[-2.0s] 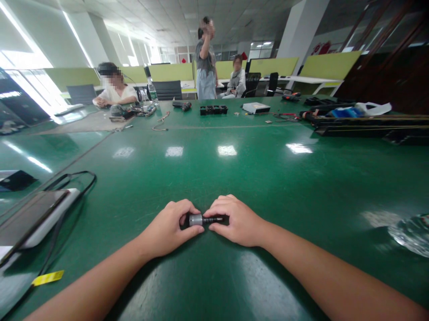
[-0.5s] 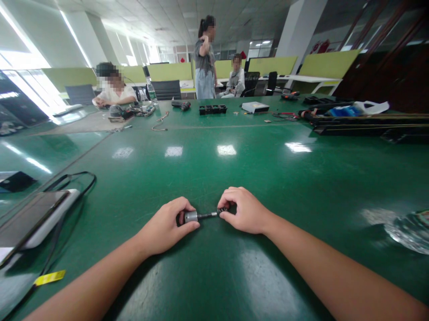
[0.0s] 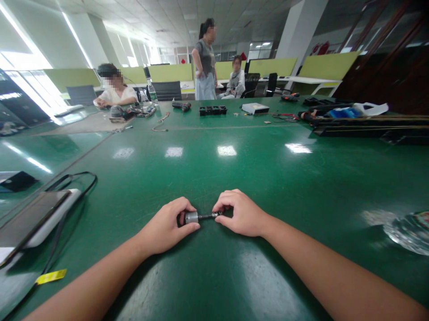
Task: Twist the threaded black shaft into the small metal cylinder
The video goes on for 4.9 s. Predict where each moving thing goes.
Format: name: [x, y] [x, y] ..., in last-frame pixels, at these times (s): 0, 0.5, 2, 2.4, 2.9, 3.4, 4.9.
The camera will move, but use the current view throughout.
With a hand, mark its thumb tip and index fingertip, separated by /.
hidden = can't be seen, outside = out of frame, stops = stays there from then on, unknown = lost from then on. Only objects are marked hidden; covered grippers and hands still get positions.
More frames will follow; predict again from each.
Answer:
black threaded coil piece: [221, 212] [208, 220] [212, 218] [212, 217] [227, 209] [209, 218] [211, 219]
right hand: [218, 219]/[215, 215] [215, 223]/[204, 212] [209, 224]/[207, 219] [210, 223]/[210, 220] [225, 215]/[225, 214] [215, 223]/[204, 212] [210, 226]/[208, 221]

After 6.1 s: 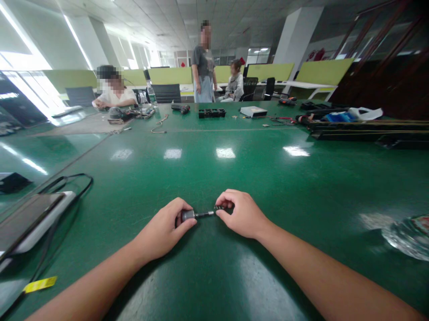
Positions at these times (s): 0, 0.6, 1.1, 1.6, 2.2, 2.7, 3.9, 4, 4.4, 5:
black threaded coil piece: [221, 208] [216, 213] [204, 217] [205, 220] [209, 220] [210, 220] [219, 212] [217, 213] [204, 218] [208, 220]
left hand: [195, 220]/[192, 216] [195, 221]/[193, 214] [194, 222]/[193, 214] [194, 226]/[196, 218] [200, 229]/[196, 220] [200, 227]/[196, 218] [196, 220]/[191, 214] [196, 221]/[190, 214] [198, 226]/[193, 216] [198, 228]/[197, 218]
right hand: [220, 211]/[218, 209] [214, 219]/[210, 215] [212, 226]/[203, 217] [208, 225]/[203, 221] [207, 226]/[201, 220] [208, 226]/[203, 222] [215, 216]/[212, 214] [214, 217]/[210, 214] [214, 221]/[202, 210] [209, 226]/[203, 221]

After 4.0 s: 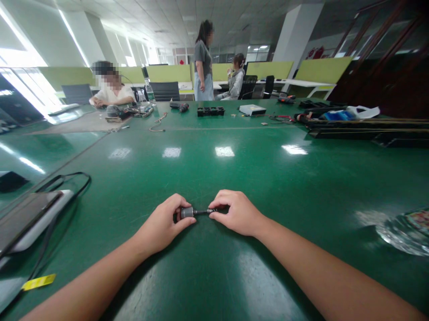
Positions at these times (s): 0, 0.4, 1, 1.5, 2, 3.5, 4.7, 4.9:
black threaded coil piece: [215, 210] [202, 216] [206, 218] [207, 218] [207, 218] [218, 209] [206, 217] [206, 217]
left hand: [194, 218]/[188, 212] [196, 223]/[191, 214] [196, 226]/[195, 216] [197, 227]/[195, 216] [198, 227]/[196, 217] [194, 218]/[191, 214] [196, 226]/[194, 216] [196, 227]/[194, 217]
right hand: [212, 215]/[208, 212] [212, 218]/[200, 208] [207, 223]/[201, 218] [206, 224]/[200, 219] [206, 225]/[201, 220] [217, 212]/[216, 210] [209, 222]/[203, 215] [209, 222]/[203, 216]

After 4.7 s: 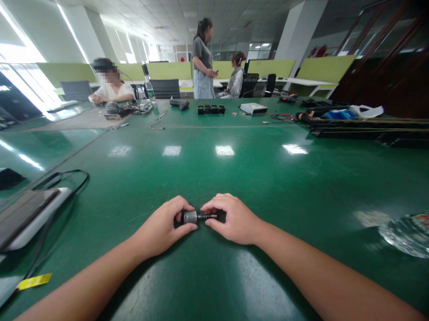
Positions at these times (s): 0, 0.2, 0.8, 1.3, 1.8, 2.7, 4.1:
black threaded coil piece: [205, 217] [205, 217] [205, 217] [207, 216] [209, 216] [213, 212] [204, 215]
right hand: [208, 222]/[202, 215] [208, 222]/[203, 216] [207, 223]/[202, 216] [206, 226]/[199, 217] [206, 224]/[201, 218] [214, 215]/[211, 213] [210, 220]/[201, 211]

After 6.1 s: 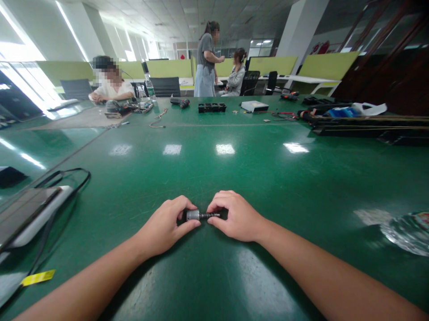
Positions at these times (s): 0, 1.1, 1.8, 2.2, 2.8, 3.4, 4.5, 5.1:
right hand: [210, 220]/[210, 218] [213, 215]/[202, 203] [209, 222]/[201, 212] [214, 220]/[204, 200] [211, 220]/[203, 204] [203, 220]/[199, 212] [205, 218]/[204, 214] [212, 214]/[211, 211]

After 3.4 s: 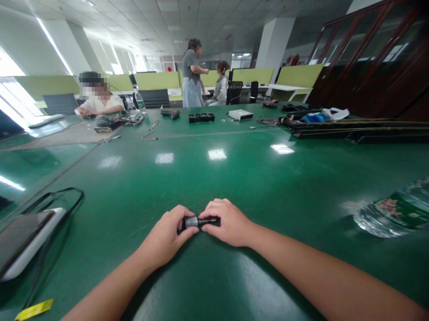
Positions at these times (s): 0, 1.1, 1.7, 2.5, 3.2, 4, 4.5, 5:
black threaded coil piece: [206, 221] [210, 219] [208, 219] [203, 216] [205, 218] [210, 218] [211, 218] [220, 213]
right hand: [204, 228]/[199, 221] [205, 226]/[203, 223] [211, 222]/[210, 219] [213, 219]/[203, 207] [209, 223]/[203, 216] [208, 224]/[202, 218] [210, 224]/[205, 221] [216, 217]/[215, 215]

